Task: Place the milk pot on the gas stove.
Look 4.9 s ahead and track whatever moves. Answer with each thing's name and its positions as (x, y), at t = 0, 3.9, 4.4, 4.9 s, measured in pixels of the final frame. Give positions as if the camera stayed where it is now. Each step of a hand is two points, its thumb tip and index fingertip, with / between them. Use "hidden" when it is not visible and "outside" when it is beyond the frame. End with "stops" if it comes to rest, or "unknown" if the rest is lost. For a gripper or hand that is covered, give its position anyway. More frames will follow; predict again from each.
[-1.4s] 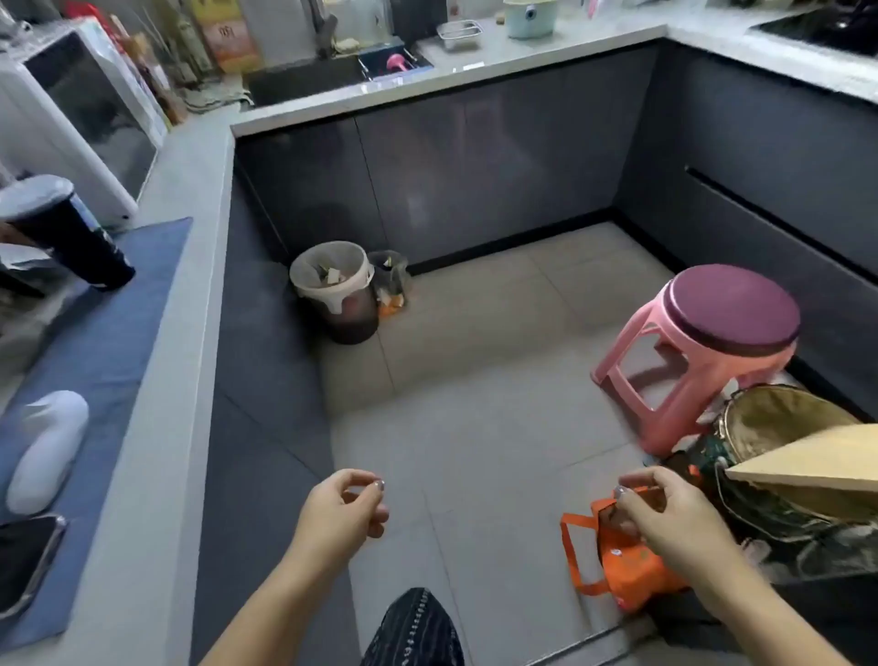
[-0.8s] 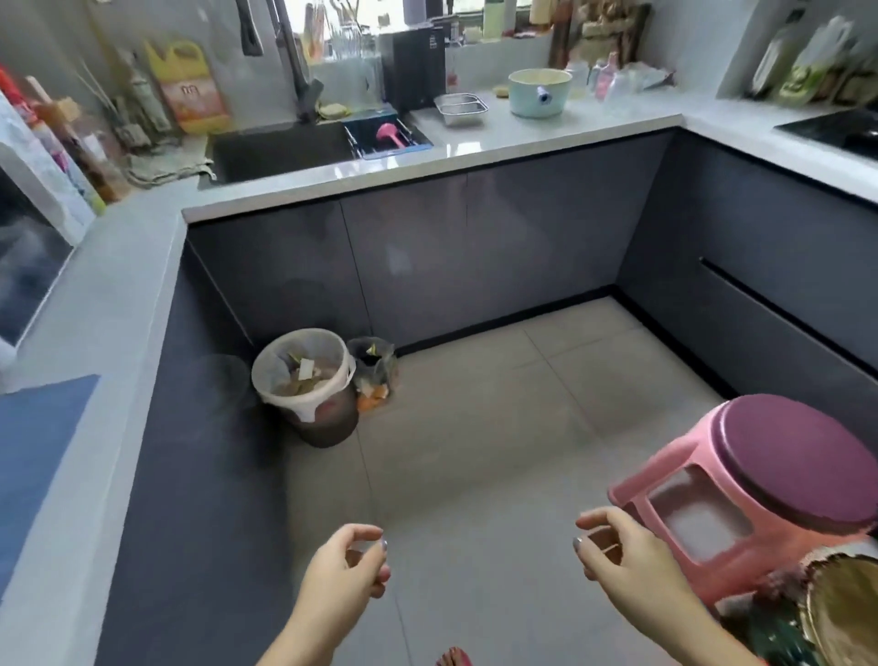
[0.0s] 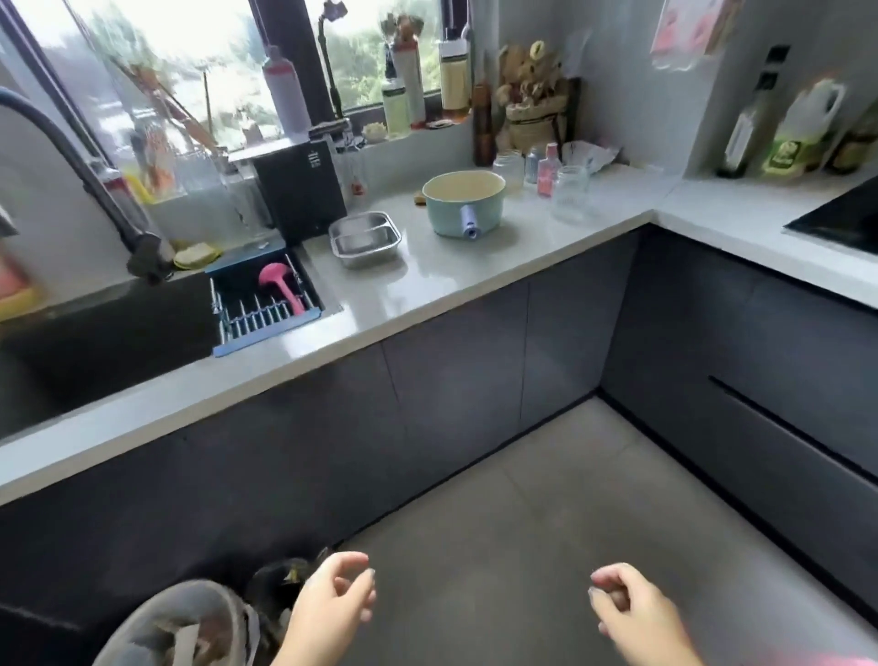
light blue milk pot with purple handle: (464, 202) outside outside outside
left hand: (368, 580)/(373, 571) outside outside outside

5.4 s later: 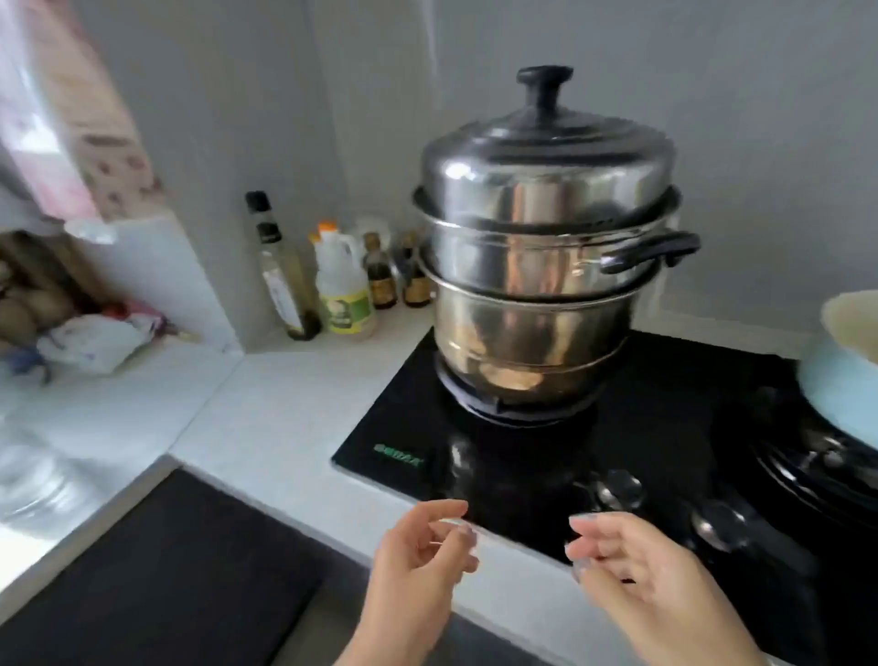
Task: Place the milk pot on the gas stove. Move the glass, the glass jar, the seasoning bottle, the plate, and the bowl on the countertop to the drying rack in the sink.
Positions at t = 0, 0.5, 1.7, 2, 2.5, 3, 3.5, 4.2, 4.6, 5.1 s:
clear ribbed glass jar: (23, 478) (23, 478) outside outside hidden hidden hidden hidden hidden hidden
left hand: (468, 536)/(477, 519) outside outside outside unknown
right hand: (567, 580)/(559, 546) outside outside outside unknown

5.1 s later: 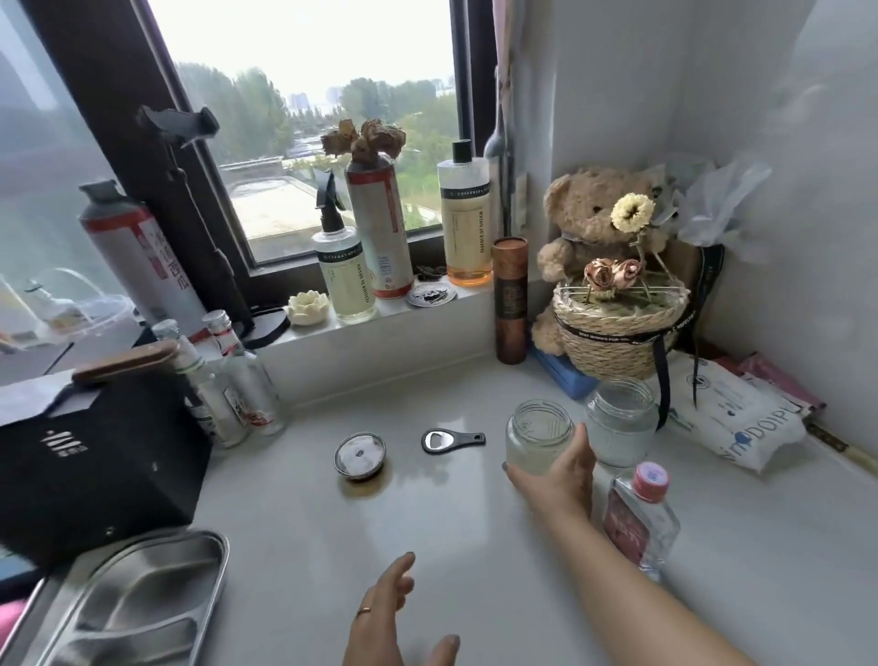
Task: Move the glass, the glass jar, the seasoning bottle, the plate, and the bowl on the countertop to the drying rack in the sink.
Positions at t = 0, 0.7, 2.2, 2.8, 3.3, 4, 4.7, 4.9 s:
yellowish ribbed glass jar: (539, 438) (298, 637) outside stops
clear ribbed glass jar: (620, 422) (620, 422) (620, 422) (620, 422) (619, 413) (323, 519) outside outside
small bottle with pink cap and label: (639, 520) (639, 520) (639, 520) (639, 515) (735, 562) (462, 487) (299, 400) (305, 396)
left hand: (459, 638)/(449, 569) outside/(195, 659) (140, 614)/(136, 562) (547, 503)/(519, 449) (660, 454)/(591, 396) (365, 568)/(306, 500) (11, 657)/outside (19, 657)/outside
right hand: (504, 462)/(575, 419) outside/(289, 600) outside/(389, 612) (617, 542)/(643, 527) (707, 594)/(726, 564) (452, 518)/(467, 503) (306, 407)/(307, 402) (317, 411)/(317, 395)

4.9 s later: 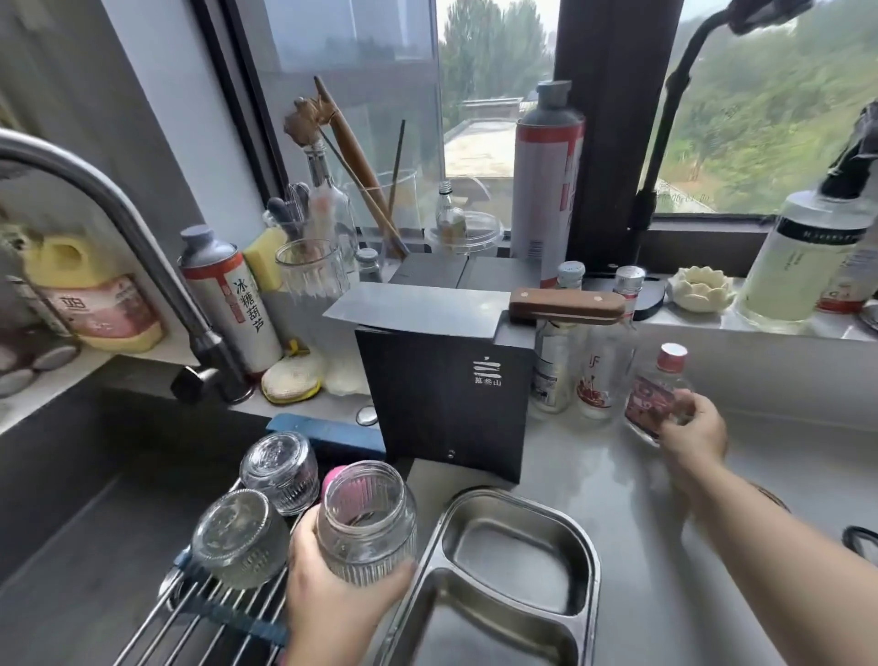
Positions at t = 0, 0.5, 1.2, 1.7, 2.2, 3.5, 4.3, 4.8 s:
clear ribbed glass jar: (366, 522) (331, 553) (266, 605) (154, 653) (195, 601) hidden (182, 629) (182, 629)
small bottle with pink cap and label: (657, 395) (657, 376) stops
divided stainless steel plate: (499, 588) (499, 588) (499, 588) (499, 588) (499, 588) (223, 572) (244, 471) (244, 471)
left hand: (420, 567)/(341, 499) (396, 601)/(313, 529) (309, 659)/(232, 587) outside/(158, 601) (219, 622)/(191, 537) (105, 649)/(117, 634) (141, 545)/(121, 510) outside/(480, 582)
right hand: (663, 419)/(665, 398) (660, 409)/(668, 384) (455, 548)/(470, 479) outside/(284, 599) outside/(291, 615) outside/(277, 655) outside outside

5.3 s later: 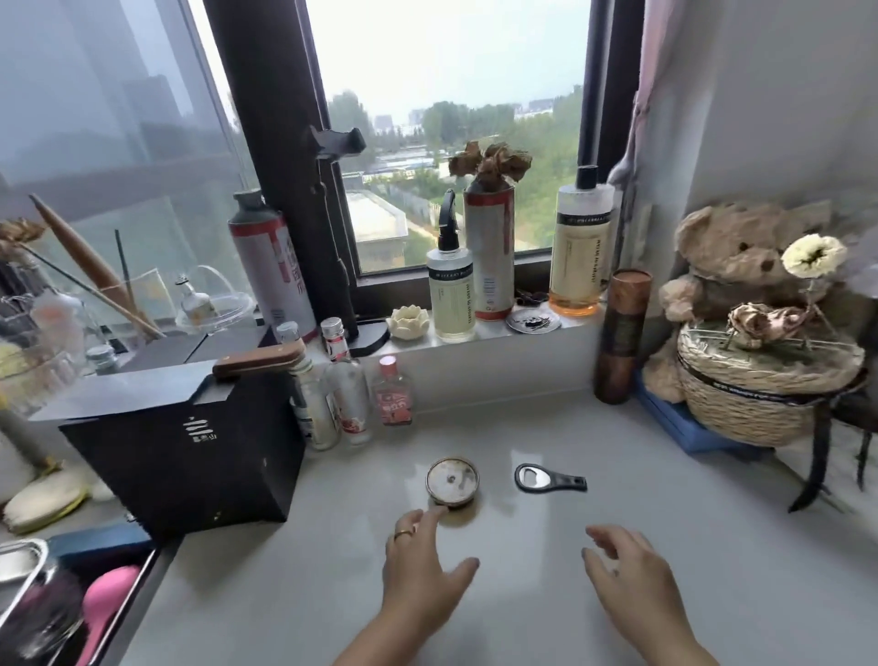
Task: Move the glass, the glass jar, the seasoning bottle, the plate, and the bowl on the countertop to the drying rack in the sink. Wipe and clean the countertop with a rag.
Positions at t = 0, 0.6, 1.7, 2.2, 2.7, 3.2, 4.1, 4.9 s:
small round brown bowl: (451, 482) (457, 482) (168, 343) (156, 338) stops
black bottle opener: (549, 479) (534, 490) (225, 322) (216, 335) (226, 337) stops
left hand: (474, 548)/(442, 496) (474, 491)/(463, 487) (157, 347)/(139, 340) (125, 351)/(112, 329) outside unknown
right hand: (585, 558)/(581, 536) (550, 498)/(549, 486) (218, 318)/(224, 314) (194, 329)/(198, 319) outside unknown

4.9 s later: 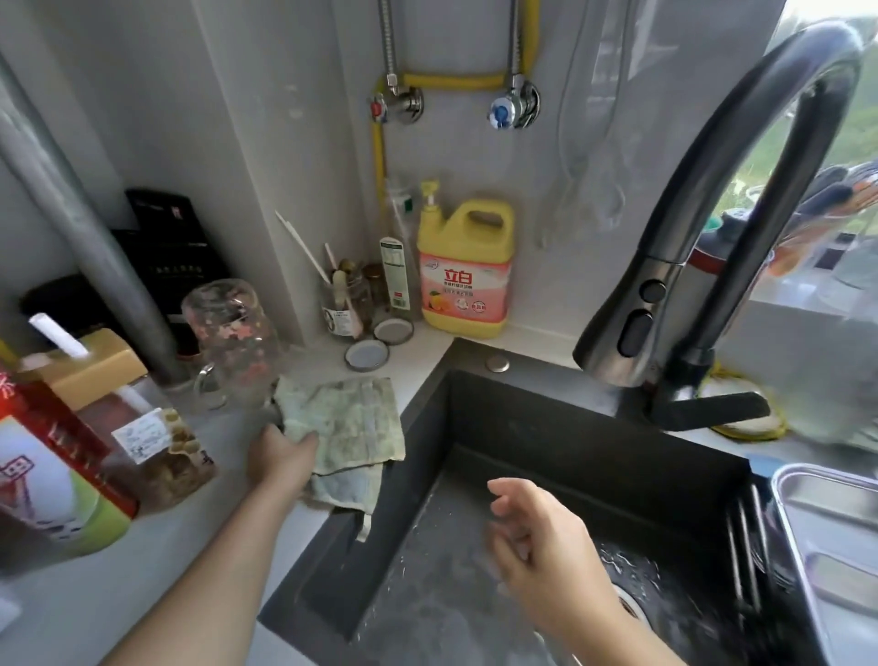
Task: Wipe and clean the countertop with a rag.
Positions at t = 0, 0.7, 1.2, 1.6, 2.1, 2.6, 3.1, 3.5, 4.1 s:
pale green rag: (340, 433) outside hidden hidden hidden hidden hidden hidden outside
left hand: (315, 434)/(295, 439) outside unknown

